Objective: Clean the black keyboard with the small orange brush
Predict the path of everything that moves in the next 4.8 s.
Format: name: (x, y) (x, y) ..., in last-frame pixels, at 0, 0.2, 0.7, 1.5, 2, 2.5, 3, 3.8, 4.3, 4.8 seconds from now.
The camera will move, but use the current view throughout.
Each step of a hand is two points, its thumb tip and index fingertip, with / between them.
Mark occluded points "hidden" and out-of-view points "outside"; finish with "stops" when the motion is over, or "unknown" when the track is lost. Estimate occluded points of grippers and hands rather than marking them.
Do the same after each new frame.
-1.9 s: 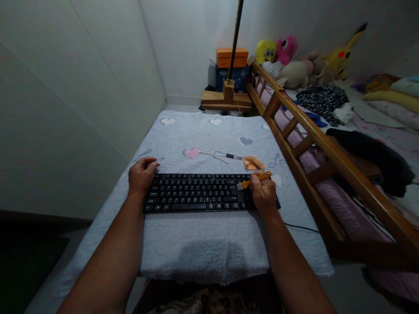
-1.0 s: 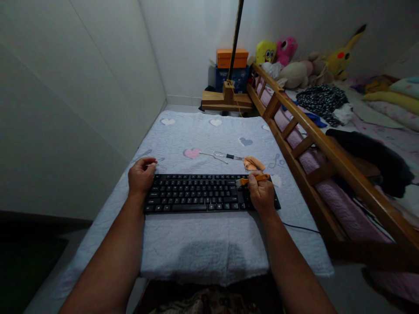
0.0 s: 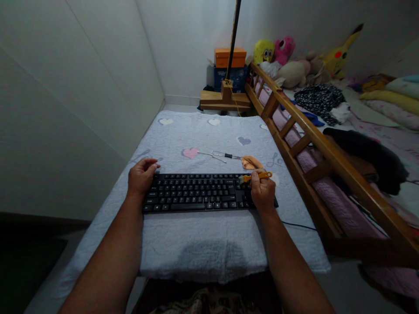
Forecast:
small orange brush: (255, 177) (255, 175) (257, 179) (262, 179) (263, 179) (264, 174) (267, 178) (266, 175) (260, 173) (253, 173)
right hand: (254, 171)/(247, 175) (254, 171)/(247, 173) (256, 173)/(250, 178) (261, 172)/(255, 179) (263, 172)/(257, 180) (264, 170)/(257, 176) (267, 171)/(261, 177) (267, 169)/(260, 175) (255, 168)/(254, 172) (249, 170)/(248, 173)

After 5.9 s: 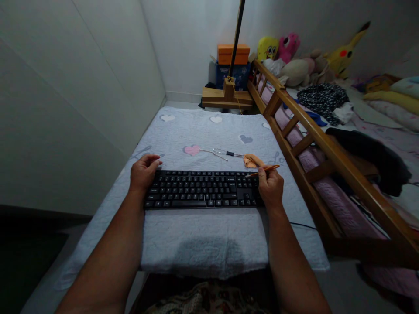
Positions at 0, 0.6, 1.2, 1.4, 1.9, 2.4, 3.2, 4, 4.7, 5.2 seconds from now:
small orange brush: (263, 170) (268, 170) (253, 179) (257, 179) (255, 180) (267, 178) (268, 174) (268, 172) (263, 175) (265, 171)
right hand: (261, 168)/(258, 170) (264, 167)/(262, 171) (250, 175)/(248, 179) (253, 175)/(252, 180) (252, 176)/(251, 181) (264, 174)/(262, 180) (267, 172)/(262, 174) (267, 170)/(262, 172) (260, 172)/(256, 176) (262, 170)/(256, 171)

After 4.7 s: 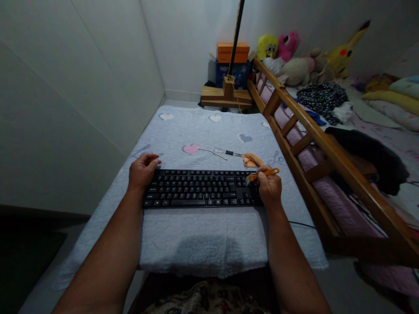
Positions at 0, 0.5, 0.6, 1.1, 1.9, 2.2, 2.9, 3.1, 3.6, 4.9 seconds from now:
small orange brush: (263, 174) (264, 170) (265, 172) (263, 174) (259, 176) (259, 172) (257, 174) (258, 172) (253, 179) (252, 174)
right hand: (259, 172)/(256, 176) (261, 169)/(256, 170) (263, 170)/(258, 172) (261, 171)/(257, 174) (256, 172)/(253, 176) (257, 169)/(252, 172) (254, 169)/(250, 172) (256, 169)/(252, 172) (250, 173)/(248, 179) (247, 170)/(247, 175)

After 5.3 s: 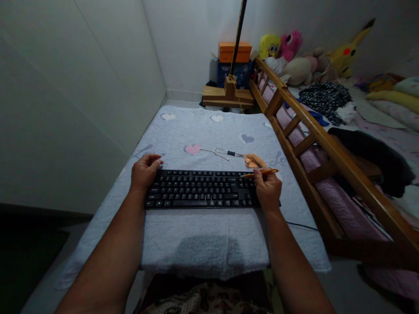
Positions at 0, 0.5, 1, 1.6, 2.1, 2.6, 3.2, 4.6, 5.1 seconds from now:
small orange brush: (259, 174) (261, 173) (271, 173) (273, 176) (269, 178) (264, 174) (256, 183) (276, 168) (253, 166)
right hand: (256, 168)/(254, 174) (258, 168)/(257, 172) (270, 168)/(267, 172) (271, 171)/(267, 170) (269, 173)/(265, 173) (260, 170)/(261, 173) (254, 181)/(252, 184) (269, 166)/(266, 171) (249, 162)/(246, 167)

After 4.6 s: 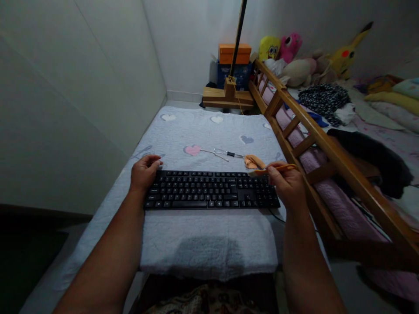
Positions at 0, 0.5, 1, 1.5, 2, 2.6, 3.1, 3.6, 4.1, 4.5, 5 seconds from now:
small orange brush: (275, 169) (252, 167) (252, 168) (258, 170) (257, 166) (263, 167) (263, 169) (263, 168) (259, 168) (253, 174) (254, 174)
right hand: (268, 167)/(265, 172) (248, 162)/(245, 168) (248, 164)/(244, 165) (256, 163)/(249, 166) (254, 163)/(249, 164) (261, 162)/(254, 164) (262, 164)/(256, 168) (262, 163)/(255, 166) (255, 165)/(253, 170) (251, 171)/(250, 176) (252, 172)/(251, 177)

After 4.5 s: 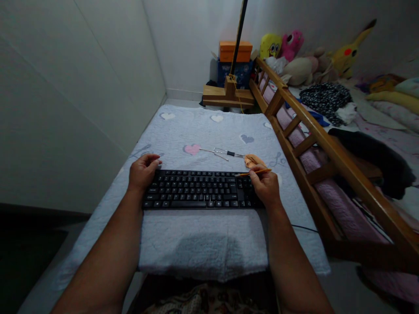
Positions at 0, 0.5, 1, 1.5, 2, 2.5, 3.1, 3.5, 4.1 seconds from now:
small orange brush: (253, 174) (254, 174) (269, 172) (270, 173) (270, 170) (267, 166) (253, 163) (259, 163) (266, 164)
right hand: (251, 171)/(250, 176) (252, 172)/(251, 177) (266, 171)/(265, 174) (268, 173)/(266, 175) (269, 170)/(266, 170) (265, 166)/(264, 166) (250, 159)/(248, 159) (254, 159)/(253, 161) (262, 163)/(262, 165)

